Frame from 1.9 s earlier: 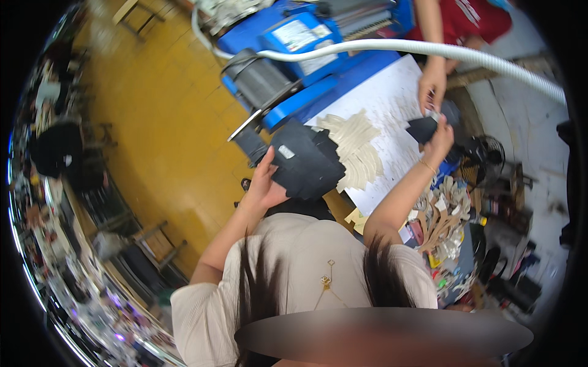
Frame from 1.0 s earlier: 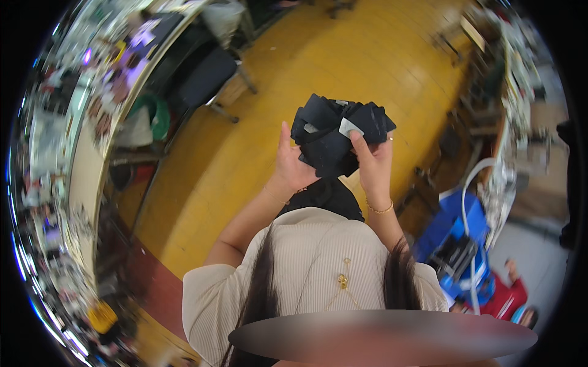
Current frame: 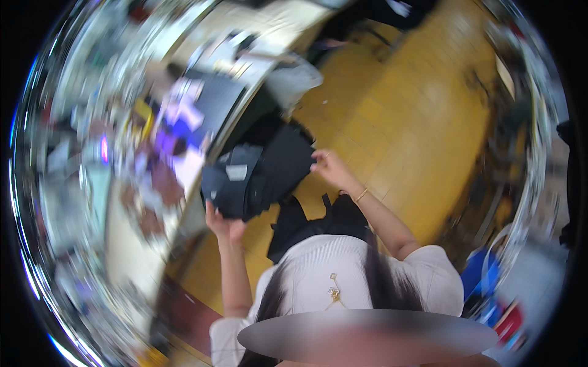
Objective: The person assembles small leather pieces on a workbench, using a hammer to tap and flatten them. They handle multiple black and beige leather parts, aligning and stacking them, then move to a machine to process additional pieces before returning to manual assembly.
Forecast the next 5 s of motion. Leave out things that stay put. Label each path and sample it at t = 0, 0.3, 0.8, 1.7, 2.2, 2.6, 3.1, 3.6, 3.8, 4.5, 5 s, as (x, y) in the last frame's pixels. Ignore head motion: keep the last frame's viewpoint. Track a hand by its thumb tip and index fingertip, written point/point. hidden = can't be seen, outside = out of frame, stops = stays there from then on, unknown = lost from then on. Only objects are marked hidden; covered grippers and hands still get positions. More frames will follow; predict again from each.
large stack of black leather pieces: (234, 185) (279, 119) (430, 186) (486, 242) (484, 282) (485, 291) (491, 288) (479, 286) (482, 290) (487, 293) (486, 295)
small bundle of black leather pieces: (231, 177) (274, 110) (436, 184) (483, 246) (482, 285) (484, 292) (492, 287) (480, 285) (482, 289) (488, 293) (487, 294)
left hand: (205, 200)/(224, 179) (241, 109)/(267, 104) (427, 153)/(432, 174) (498, 233)/(485, 237) (494, 275)/(489, 273) (497, 278)/(492, 273) (489, 290)/(482, 283) (485, 292)/(481, 289) (485, 292)/(482, 289) (486, 293)/(482, 290) (492, 293)/(489, 287)
right hand: (310, 168)/(312, 155) (318, 169)/(324, 158) (425, 197)/(420, 189) (484, 252)/(485, 241) (493, 266)/(491, 272) (482, 296)/(490, 292) (489, 292)/(492, 290) (478, 282)/(482, 287) (485, 279)/(484, 287) (493, 281)/(488, 288) (492, 282)/(487, 288)

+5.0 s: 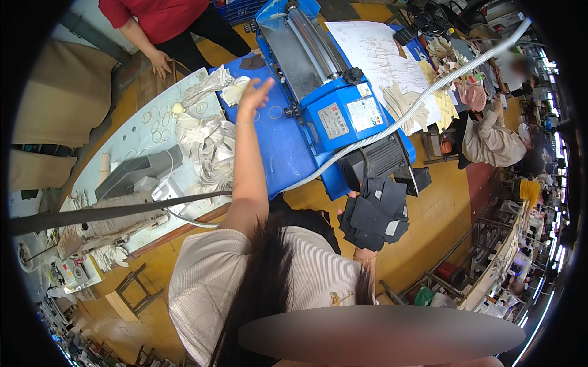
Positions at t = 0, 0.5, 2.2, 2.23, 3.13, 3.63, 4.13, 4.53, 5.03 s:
large stack of black leather pieces: (375, 213) (366, 207) (376, 235) (378, 239) (381, 339) (406, 351) (416, 355) (421, 362) outside
small bundle of black leather pieces: (379, 224) (368, 220) (377, 246) (378, 250) (371, 339) (394, 348) (405, 352) (413, 360) outside
black machine adjustment knob: (250, 28) (251, 33) (265, 28) (265, 28) hidden hidden hidden hidden hidden
left hand: (273, 78)/(261, 80) (246, 21)/(248, 35) (280, 53)/(275, 49) (315, 69)/(311, 62) (391, 305)/(382, 308) (413, 319)/(404, 319) (415, 328)/(410, 329) (433, 341)/(423, 343) outside
right hand: (337, 211)/(346, 191) (367, 199)/(351, 182) (364, 224)/(368, 208) (361, 228)/(368, 213) (375, 320)/(385, 320) (398, 347)/(406, 339) (406, 353)/(414, 347) (414, 362)/(422, 356) outside/(416, 365)

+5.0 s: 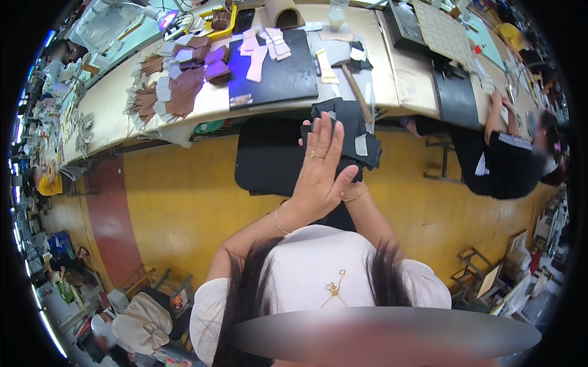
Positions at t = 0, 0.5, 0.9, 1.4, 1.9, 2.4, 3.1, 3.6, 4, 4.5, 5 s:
large stack of black leather pieces: (347, 139) (374, 56) (330, 42) (323, 41) stops
small bundle of black leather pieces: (355, 147) (377, 74) hidden hidden hidden hidden hidden hidden hidden hidden hidden
beige leather piece: (256, 64) (256, 64) (256, 64) (256, 64) (256, 64) (256, 64) (259, 71) (325, 81) (393, 88) (377, 72) (377, 72)
beige leather piece: hidden hidden hidden (280, 46) (280, 46) (280, 46) (280, 46) (280, 46) (280, 46) (278, 47) (304, 30)
left hand: (357, 169)/(341, 122) (259, 193)/(246, 194) (248, 170)/(239, 176) (230, 153)/(227, 153) (230, 146)/(228, 148) (207, 137)/(203, 138) (264, 74)/(253, 73) (297, 88)/(299, 75) (258, 48)/(246, 38) (271, 52)/(263, 48) (268, 47)/(263, 48)
right hand: (357, 134)/(328, 113) (372, 61)/(351, 60) (348, 56)/(341, 56) (323, 152)/(327, 152) (315, 143)/(321, 147) (315, 141)/(317, 145) (293, 131)/(294, 128) (335, 84)/(331, 86) (405, 88)/(422, 92) (279, 51)/(285, 35) (301, 31)/(319, 22)

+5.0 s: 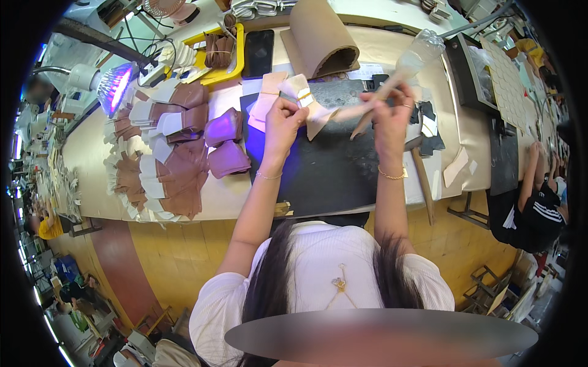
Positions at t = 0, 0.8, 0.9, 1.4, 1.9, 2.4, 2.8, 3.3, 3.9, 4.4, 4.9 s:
banded bundle of beige leather pieces with white label: (306, 103) (340, 107) stops
beige leather piece: (379, 99) (302, 169) (305, 176) (288, 176) (335, 166) (348, 146) (329, 155) (328, 151) (299, 142) (307, 166) (314, 164)
beige leather piece: (379, 99) (302, 169) (304, 176) (287, 176) (335, 166) (348, 146) (329, 155) (328, 151) (301, 142) (307, 166) (314, 164)
beige leather piece: (379, 99) (302, 169) (305, 176) (288, 176) (302, 173) (298, 113) stops
beige leather piece: (379, 99) (302, 169) (305, 176) (288, 176) (302, 173) (298, 113) stops
translucent backing film: hidden hidden hidden hidden hidden hidden hidden (334, 136) (393, 152) (339, 176) (337, 179)
left hand: (307, 109)/(297, 109) (305, 163)/(303, 155) (305, 175)/(303, 165) (290, 172)/(293, 170) (316, 161)/(309, 165) (332, 145)/(324, 123) (326, 154)/(329, 138) (325, 157)/(329, 142) (290, 139)/(289, 131) (304, 147)/(308, 140) (310, 155)/(317, 149)
right hand: (373, 98)/(396, 79) (306, 162)/(309, 150) (309, 172)/(319, 165) (408, 143)/(412, 142) (337, 142)/(340, 138) (359, 145)/(367, 130) (335, 151)/(336, 147) (334, 153)/(335, 150) (398, 147)/(399, 145) (318, 156)/(323, 149) (324, 155)/(332, 158)

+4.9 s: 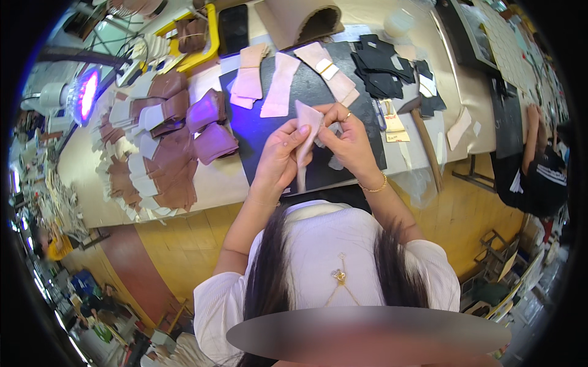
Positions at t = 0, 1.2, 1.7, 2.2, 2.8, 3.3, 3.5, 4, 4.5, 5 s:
beige leather piece: (305, 136) (314, 150) (311, 145) (311, 145) (305, 143) stops
beige leather piece: (305, 136) (316, 146) (320, 173) (330, 165) (358, 187) (309, 167) stops
beige leather piece: (280, 84) (280, 84) (280, 84) (280, 84) (280, 84) (280, 84) (289, 78) (318, 100) (313, 135) (315, 122)
beige leather piece: (280, 84) (280, 84) (280, 84) (280, 84) (280, 84) (280, 84) (289, 78) (318, 101) (313, 135) (315, 124)
translucent backing film: hidden hidden hidden hidden hidden hidden hidden (322, 84) (321, 111) (368, 127)
left hand: (300, 126)/(308, 119) (309, 140)/(305, 136) (314, 175)/(317, 167) (324, 166)/(322, 160) (306, 174)/(312, 150) (282, 99)/(272, 86) (284, 83)/(273, 66) (314, 115)/(316, 89) (305, 114)/(308, 106) (299, 124)/(284, 99)
right hand: (314, 125)/(324, 127) (387, 144)/(388, 139) (406, 174)/(409, 164) (340, 166)/(344, 139) (379, 183)/(367, 177) (345, 150)/(347, 133) (347, 145)/(351, 128) (320, 103)/(321, 94) (322, 117)/(324, 116) (366, 97)/(352, 95)

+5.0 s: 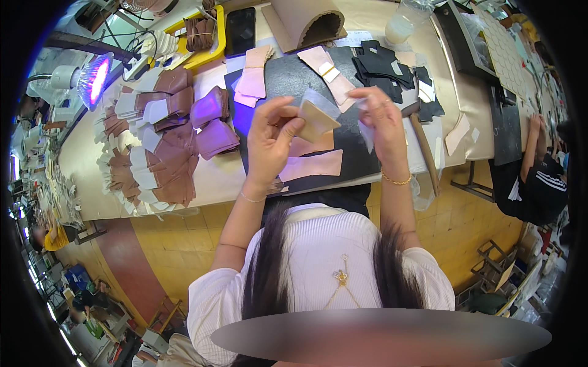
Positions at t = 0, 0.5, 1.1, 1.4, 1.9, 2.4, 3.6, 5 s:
beige leather piece: (315, 119) (326, 135) (264, 135) (281, 146) (294, 139) (306, 138) (293, 127) (293, 127)
beige leather piece: (315, 119) (327, 135) (266, 129) (282, 141) (291, 135) (258, 133) (291, 202) hidden
translucent backing film: (367, 127) (364, 125) (408, 184) hidden hidden hidden hidden hidden
left hand: (299, 122)/(286, 97) (301, 131)/(303, 121) (253, 111)/(249, 102) (272, 118)/(270, 113) (282, 111)/(280, 107) (247, 129)/(248, 124) (297, 190)/(294, 186) (324, 164)/(318, 134)
right hand: (365, 97)/(352, 96) (371, 106)/(378, 111) (410, 185)/(408, 181) (404, 150)/(402, 146) (407, 197)/(408, 193) (321, 137)/(321, 139) (337, 151)/(345, 135) (377, 69)/(378, 58)

